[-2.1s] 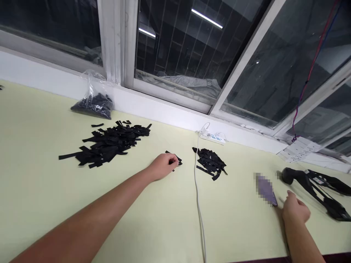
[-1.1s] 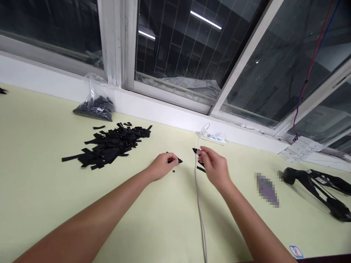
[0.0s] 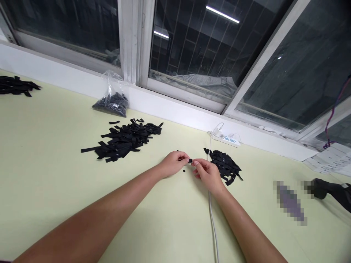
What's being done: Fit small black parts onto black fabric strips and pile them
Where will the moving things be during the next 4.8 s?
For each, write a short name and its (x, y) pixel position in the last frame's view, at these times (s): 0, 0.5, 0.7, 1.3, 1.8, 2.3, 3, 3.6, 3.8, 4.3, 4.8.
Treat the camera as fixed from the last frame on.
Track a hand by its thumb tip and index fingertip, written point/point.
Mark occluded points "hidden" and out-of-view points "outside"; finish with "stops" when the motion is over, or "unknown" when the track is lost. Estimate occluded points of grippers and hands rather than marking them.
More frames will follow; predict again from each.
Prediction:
left hand: (189, 160)/(190, 162) (192, 163)/(190, 164) (192, 165)/(192, 164) (191, 166)/(193, 163) (190, 166)/(193, 164) (190, 166)/(193, 164) (192, 166)/(193, 163) (194, 168)/(193, 166) (193, 167)/(193, 165) stops

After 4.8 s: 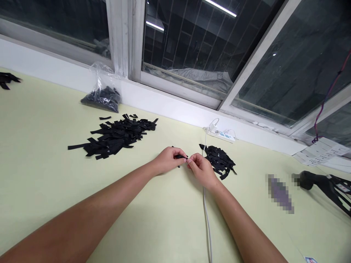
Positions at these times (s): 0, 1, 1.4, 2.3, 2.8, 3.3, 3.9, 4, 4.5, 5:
black fabric strip: (182, 157) (198, 150) (197, 148) (188, 153) (189, 155) (196, 150) (190, 153) (189, 152) (176, 171) (183, 162)
left hand: (187, 161)/(187, 159) (179, 167)/(181, 167) (181, 166)/(183, 167) (192, 158)/(189, 159) (190, 159)/(188, 158) (181, 165)/(182, 165) (181, 167)/(182, 169) (181, 167)/(181, 169) (187, 161)/(184, 158) (192, 162)/(185, 158)
right hand: (188, 160)/(190, 164) (202, 150)/(201, 149) (202, 152)/(201, 151) (193, 160)/(191, 157) (194, 157)/(192, 156) (204, 154)/(200, 152) (199, 156)/(195, 154) (198, 156)/(195, 154) (185, 169)/(183, 169) (190, 161)/(187, 161)

